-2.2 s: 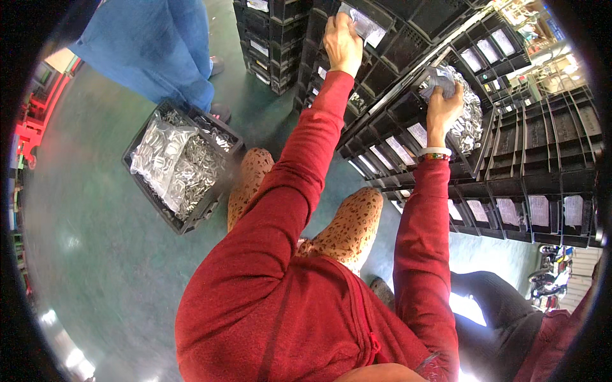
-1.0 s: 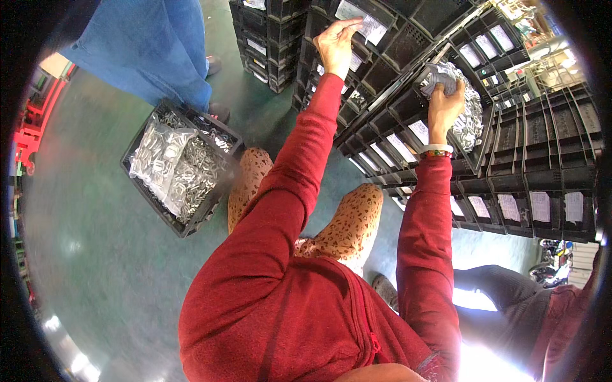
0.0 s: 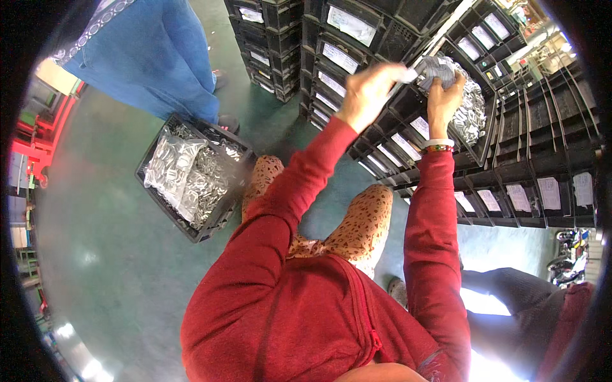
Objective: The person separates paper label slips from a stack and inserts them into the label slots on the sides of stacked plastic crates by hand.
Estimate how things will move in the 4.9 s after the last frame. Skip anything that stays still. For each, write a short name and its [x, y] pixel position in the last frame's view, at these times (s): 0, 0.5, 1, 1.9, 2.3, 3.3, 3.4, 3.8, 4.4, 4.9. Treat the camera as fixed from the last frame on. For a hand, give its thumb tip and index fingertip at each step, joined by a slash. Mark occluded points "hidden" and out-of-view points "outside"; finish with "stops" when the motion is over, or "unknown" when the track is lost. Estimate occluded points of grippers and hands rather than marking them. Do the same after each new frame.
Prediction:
stack of paper label slips: [438, 72] [406, 111] [387, 132] [420, 59] [396, 42] hidden hidden hidden hidden hidden
white paper label slip: [406, 75] [401, 103] hidden hidden hidden hidden hidden hidden hidden hidden
white paper label slip: [339, 57] [339, 57] [339, 57] hidden hidden [340, 63] [370, 92] [388, 130] [472, 84] [475, 93]
left hand: [395, 73]/[400, 68] [399, 95]/[399, 88] [376, 103]/[381, 90] [321, 54]/[318, 53] [331, 54]/[326, 53] [334, 66]/[330, 62] [354, 97]/[355, 93] [351, 108]/[349, 95] [327, 82]/[321, 81] [331, 83]/[323, 81]
right hand: [439, 77]/[454, 70] [409, 114]/[414, 95] [392, 128]/[386, 117] [424, 62]/[419, 44] [407, 40]/[393, 25] [455, 93]/[470, 87] [453, 99]/[469, 89] [402, 134]/[403, 126] [478, 92]/[479, 87] [481, 102]/[482, 93]

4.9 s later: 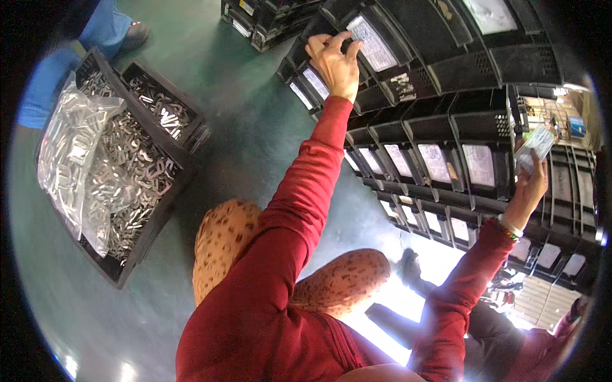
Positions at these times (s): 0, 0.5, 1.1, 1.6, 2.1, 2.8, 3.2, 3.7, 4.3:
white paper label slip: [535, 147] [533, 151] [534, 152] [536, 157] stops
right hand: [529, 153]/[532, 144] [530, 159]/[535, 146] [526, 160]/[530, 150] [524, 168]/[532, 157] [527, 167]/[533, 156] [525, 173]/[533, 155] stops

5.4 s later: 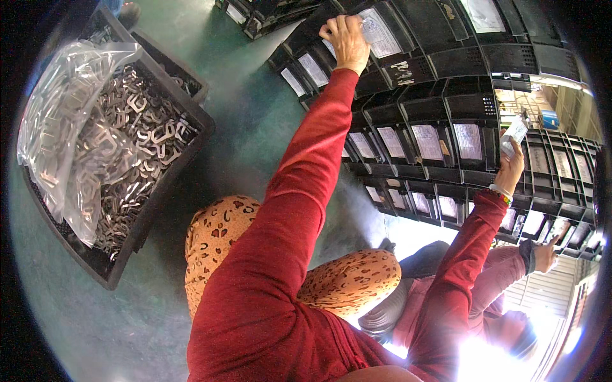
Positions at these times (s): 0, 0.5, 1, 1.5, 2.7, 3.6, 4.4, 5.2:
left hand: [362, 30]/[361, 22] [370, 23]/[366, 21] [367, 21]/[367, 20] [369, 23]/[367, 22] [365, 20]/[365, 19] [389, 55]/[379, 43] [376, 49]/[372, 45] [375, 52]/[372, 44]
right hand: [504, 149]/[510, 137] [505, 151]/[510, 137] [503, 146]/[508, 135] [503, 146]/[509, 136] [505, 147]/[509, 132] [507, 143]/[510, 130] [510, 132]/[509, 126] [508, 131]/[508, 125]

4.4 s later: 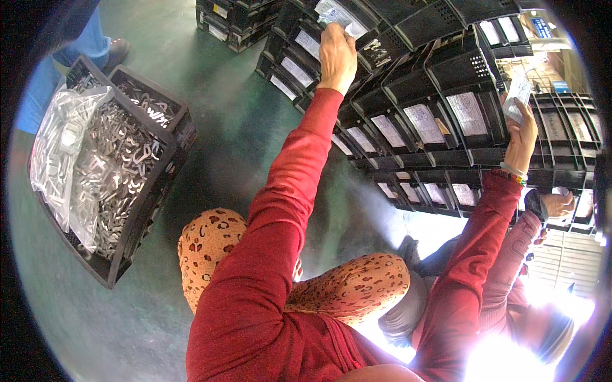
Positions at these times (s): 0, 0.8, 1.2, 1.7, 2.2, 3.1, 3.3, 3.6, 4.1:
left hand: [348, 35]/[342, 32] [349, 39]/[344, 32] [340, 32]/[335, 21] [338, 26]/[329, 22] [349, 19]/[335, 17] [345, 15]/[332, 12] [340, 10]/[331, 7] [338, 13]/[330, 11] [341, 24]/[327, 16]

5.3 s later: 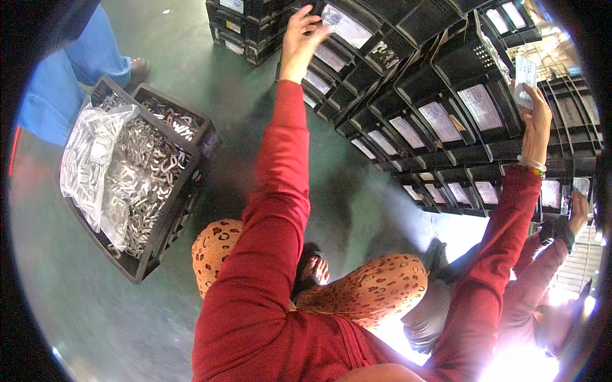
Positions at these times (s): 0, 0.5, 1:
left hand: [325, 28]/[311, 12] [337, 23]/[322, 14] [335, 22]/[328, 19]

